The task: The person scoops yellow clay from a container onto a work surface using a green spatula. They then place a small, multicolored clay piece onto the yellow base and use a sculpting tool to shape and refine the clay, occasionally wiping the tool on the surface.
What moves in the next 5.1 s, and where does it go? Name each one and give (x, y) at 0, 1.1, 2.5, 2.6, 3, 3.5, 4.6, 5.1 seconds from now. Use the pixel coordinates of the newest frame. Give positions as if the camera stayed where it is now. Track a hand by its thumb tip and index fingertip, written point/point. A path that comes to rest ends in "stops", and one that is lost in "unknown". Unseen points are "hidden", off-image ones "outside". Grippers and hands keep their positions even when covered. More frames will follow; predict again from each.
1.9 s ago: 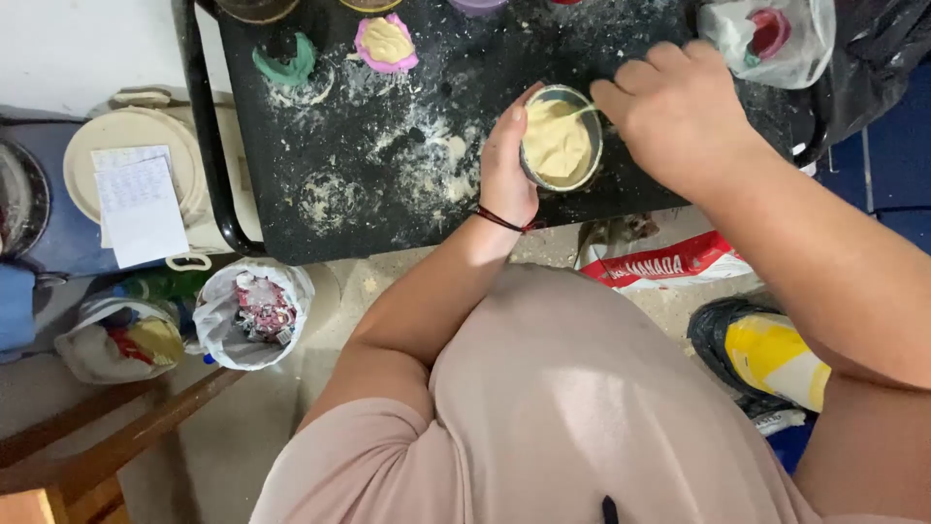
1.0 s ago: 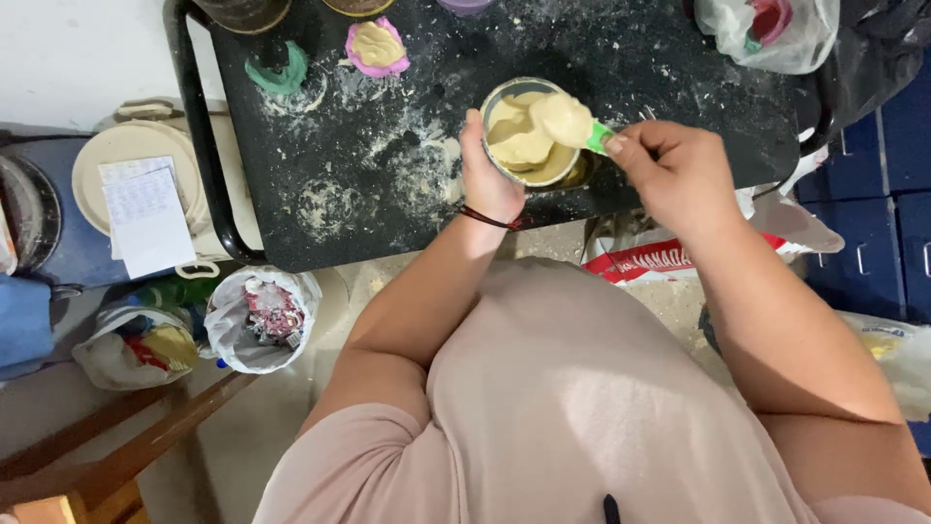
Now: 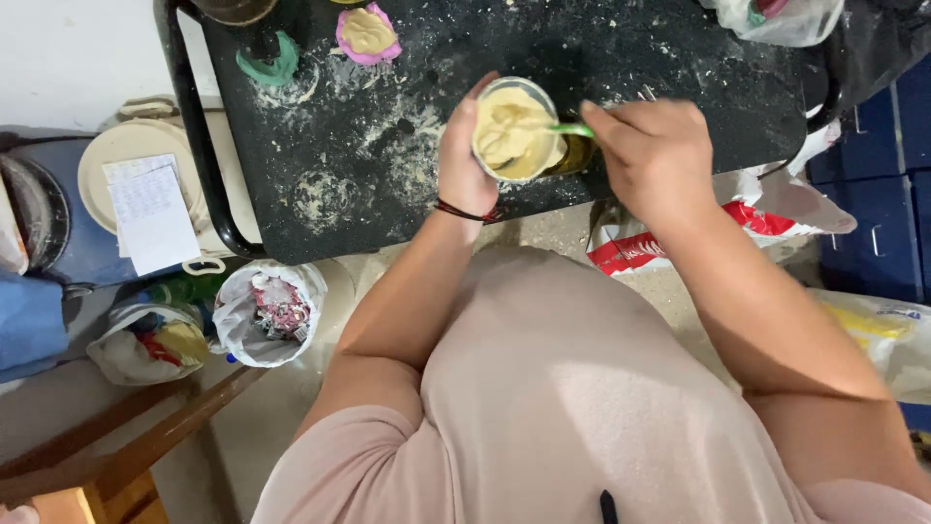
gray rubber mixing bowl: (515, 130) (466, 112) (522, 100) (528, 98) (462, 96) (475, 108) (517, 120) (510, 118)
green spatula: (567, 130) (591, 145) (542, 160) (547, 158) (602, 142) (578, 154) (584, 136) (593, 152)
left hand: (472, 105)/(500, 80) (411, 110)/(448, 93) (461, 92)/(491, 56) (463, 89)/(498, 52) (400, 91)/(435, 63) (412, 100)/(440, 70) (470, 83)/(517, 87) (471, 83)/(506, 74)
right hand: (602, 120)/(586, 107) (599, 157)/(597, 139) (551, 159)/(557, 195) (556, 156)/(557, 192) (612, 150)/(605, 136) (595, 160)/(582, 152) (612, 147)/(597, 136) (619, 160)/(609, 157)

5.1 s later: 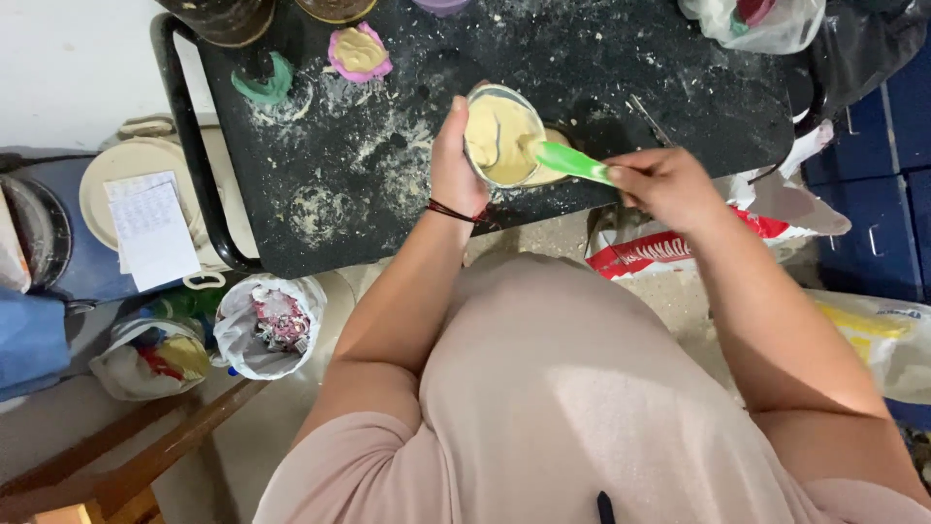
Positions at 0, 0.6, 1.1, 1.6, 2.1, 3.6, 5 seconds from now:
gray rubber mixing bowl: (502, 135) (546, 141) (570, 131) (546, 114) (535, 110) (442, 153) (503, 131)
green spatula: (585, 166) (587, 106) (609, 74) (558, 140) (571, 104) (563, 161) (594, 146)
left hand: (463, 103)/(497, 94) (539, 135)/(540, 90) (562, 109)/(569, 68) (509, 103)/(534, 53) (526, 100)/(523, 59) (378, 155)/(410, 113) (458, 107)/(499, 99)
right hand: (610, 174)/(601, 171) (639, 115)/(617, 105) (692, 69)/(632, 35) (619, 159)/(570, 127) (621, 129)/(596, 106) (585, 163)/(565, 154) (626, 165)/(623, 139)

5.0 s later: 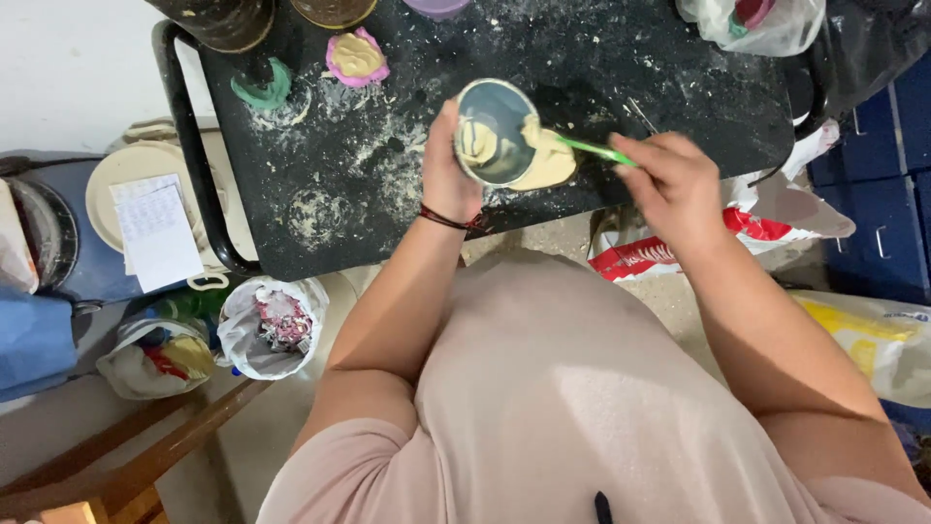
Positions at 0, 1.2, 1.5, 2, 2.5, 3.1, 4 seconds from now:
gray rubber mixing bowl: (496, 132) (530, 156) (507, 120) (536, 139) (556, 112) (541, 109) (527, 96)
green spatula: (588, 147) (597, 107) (581, 146) (573, 99) (594, 63) (560, 98) (533, 126)
left hand: (450, 108)/(492, 100) (487, 70)/(550, 116) (439, 66)/(505, 81) (533, 127)/(533, 76) (546, 94)/(550, 43) (503, 87)/(532, 42) (502, 84)/(516, 32)
right hand: (620, 165)/(617, 140) (614, 113)/(606, 93) (602, 155)/(595, 137) (645, 112)/(592, 77) (679, 75)/(632, 36) (624, 138)/(585, 93) (550, 160)/(554, 122)

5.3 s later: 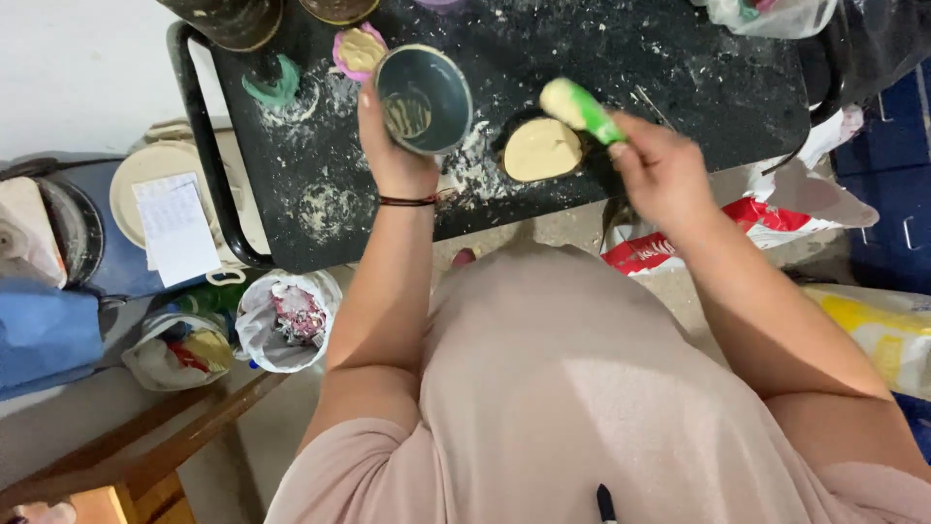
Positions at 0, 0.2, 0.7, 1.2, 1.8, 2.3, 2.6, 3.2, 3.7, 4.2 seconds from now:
gray rubber mixing bowl: (422, 99) (422, 108) (478, 117) (482, 112) (431, 121) (494, 148) (473, 120) (491, 131) (482, 113) (408, 152)
green spatula: (594, 115) (576, 145) (563, 128) (525, 170) (568, 152) (547, 93) (533, 173) (595, 132) (514, 188) (575, 144)
left hand: (370, 95)/(392, 58) (372, 103)/(394, 71) (433, 86)/(460, 91) (465, 114)/(471, 66) (379, 112)/(402, 81) (453, 94)/(493, 105) (423, 76)/(464, 83) (467, 100)/(482, 83) (460, 129)/(459, 64) (350, 146)/(382, 120)
right hand: (616, 148)/(599, 120) (607, 161)/(587, 135) (602, 131)/(574, 123) (543, 196)/(534, 179) (596, 167)/(579, 148) (582, 92)/(563, 74) (559, 173)/(538, 164) (621, 128)/(608, 124) (535, 214)/(511, 197) (597, 164)/(590, 142)

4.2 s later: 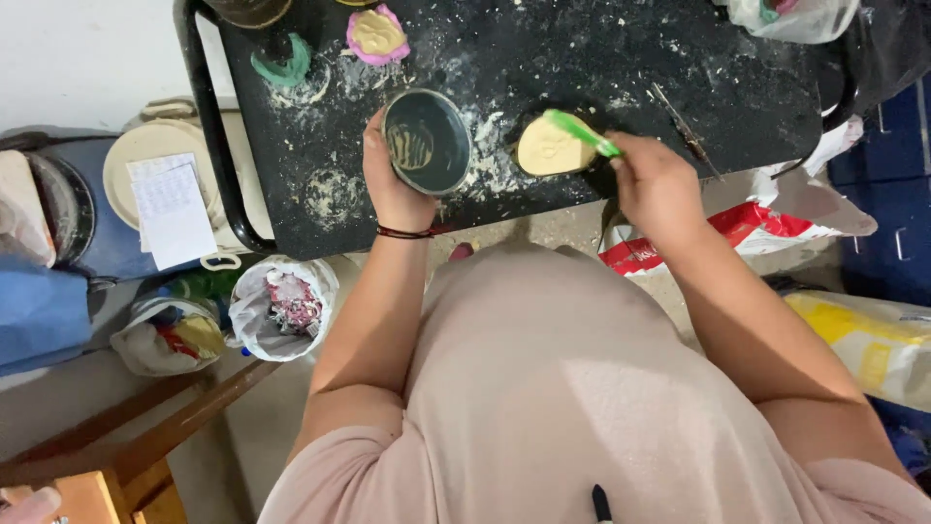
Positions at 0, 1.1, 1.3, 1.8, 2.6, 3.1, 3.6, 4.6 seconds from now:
gray rubber mixing bowl: (426, 141) (434, 85) stops
green spatula: (594, 140) (462, 43) (417, 79) stops
multicolored denture model: hidden hidden outside outside outside outside outside (778, 138)
left hand: (369, 131)/(400, 107) (413, 118)/(407, 95) (413, 126)/(408, 105) (426, 177)/(412, 154) (419, 213)/(420, 199) (421, 218)/(423, 203) (426, 219)/(427, 204) (362, 293)/(373, 272)
right hand: (613, 161)/(608, 139) (482, 72)/(474, 52) (444, 85)/(425, 59) (460, 97)/(461, 109) outside outside outside (777, 168)/(811, 145)

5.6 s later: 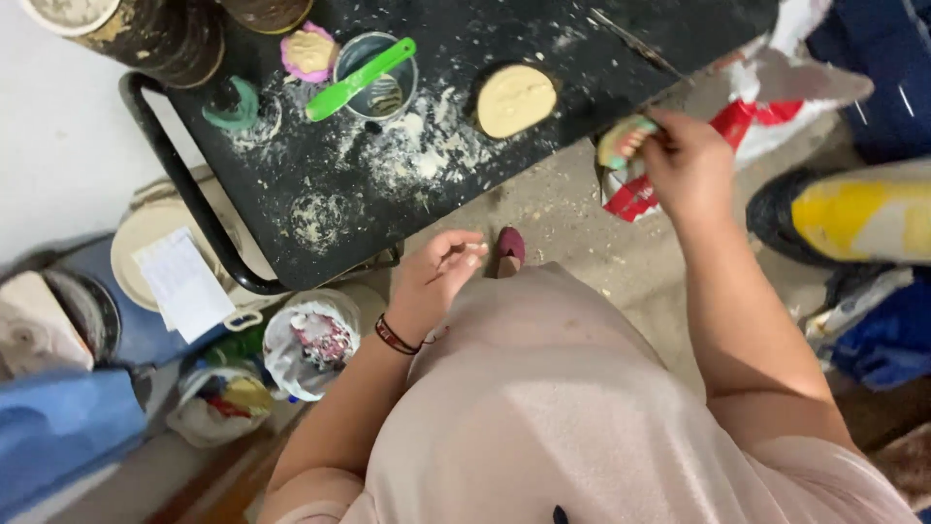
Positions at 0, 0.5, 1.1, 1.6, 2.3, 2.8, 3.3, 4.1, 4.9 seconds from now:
multicolored denture model: (627, 141) (505, 99) (510, 91) (511, 93) (512, 95) (513, 90) (515, 96) (506, 105) (506, 105)
left hand: (475, 258)/(479, 236) (478, 210)/(483, 191) (506, 138)/(494, 99) (508, 142)/(500, 104) (506, 138)/(501, 105) (514, 146)/(448, 106) (537, 174)/(479, 30) (455, 143)/(448, 77) (469, 156)/(501, 119)
right hand: (645, 140)/(647, 116) (521, 92)/(515, 73) (547, 85)/(540, 71) (542, 95)/(534, 84) (541, 93)/(532, 82) (576, 52)/(559, 18) (579, 59)/(570, 28) (568, 70)/(558, 44) (527, 93)/(530, 75)

